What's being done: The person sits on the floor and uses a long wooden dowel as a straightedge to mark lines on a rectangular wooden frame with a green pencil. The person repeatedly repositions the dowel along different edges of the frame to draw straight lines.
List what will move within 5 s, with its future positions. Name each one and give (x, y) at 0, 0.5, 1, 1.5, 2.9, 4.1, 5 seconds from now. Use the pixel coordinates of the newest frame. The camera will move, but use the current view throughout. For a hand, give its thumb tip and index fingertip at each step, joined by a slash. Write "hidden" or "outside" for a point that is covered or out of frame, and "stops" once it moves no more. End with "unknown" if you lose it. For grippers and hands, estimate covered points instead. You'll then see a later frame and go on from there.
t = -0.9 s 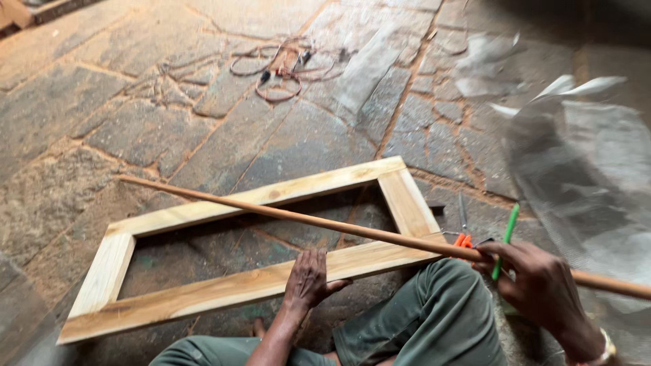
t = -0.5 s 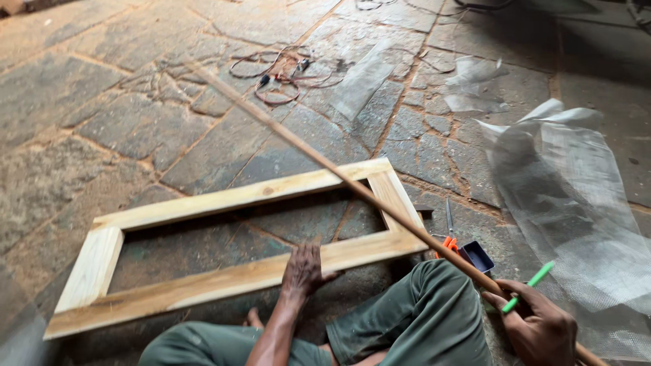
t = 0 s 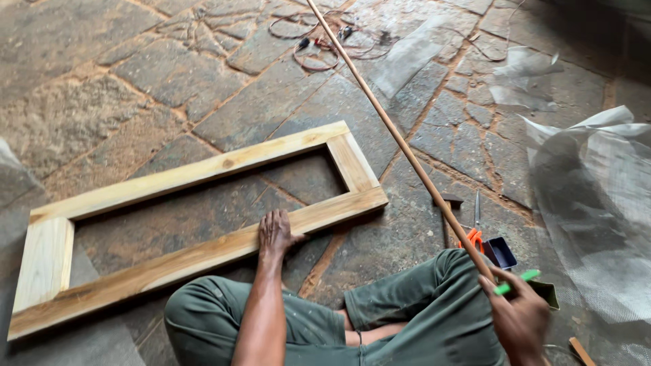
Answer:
long wooden dowel: (399, 140) (311, 112) (316, 149) (302, 121) (318, 145) (324, 148) (328, 159)
green pencil: (516, 283) (379, 207) (388, 261) (353, 208) (351, 205) (349, 195) (357, 191)
rectangular wooden frame: (198, 224) (191, 227) (183, 227) (200, 224) stops
left hand: (306, 236)/(286, 213) (307, 223)/(280, 204) (304, 223)/(287, 209) (296, 223)/(279, 211) (303, 220)/(289, 216) (328, 178)/(328, 181) (333, 178)/(330, 177)
right hand: (483, 281)/(495, 270) (363, 207)/(369, 202) (365, 269)/(373, 256) (337, 215)/(339, 209) (338, 220)/(345, 215) (340, 207)/(346, 203) (342, 205)/(348, 207)

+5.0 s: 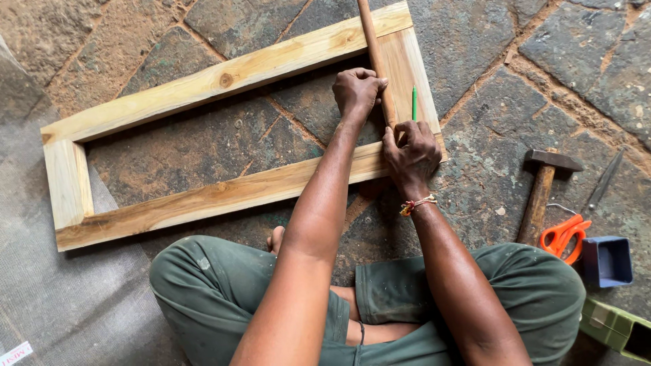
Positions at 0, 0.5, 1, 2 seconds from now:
long wooden dowel: (372, 49) (373, 48) (372, 44) (354, 31)
left hand: (381, 79)/(376, 77) (378, 80)/(375, 79) (378, 69)/(377, 73) (330, 113)/(324, 108)
right hand: (388, 129)/(396, 133) (388, 131)/(397, 135) (388, 132)/(397, 137) (375, 136)/(393, 139)

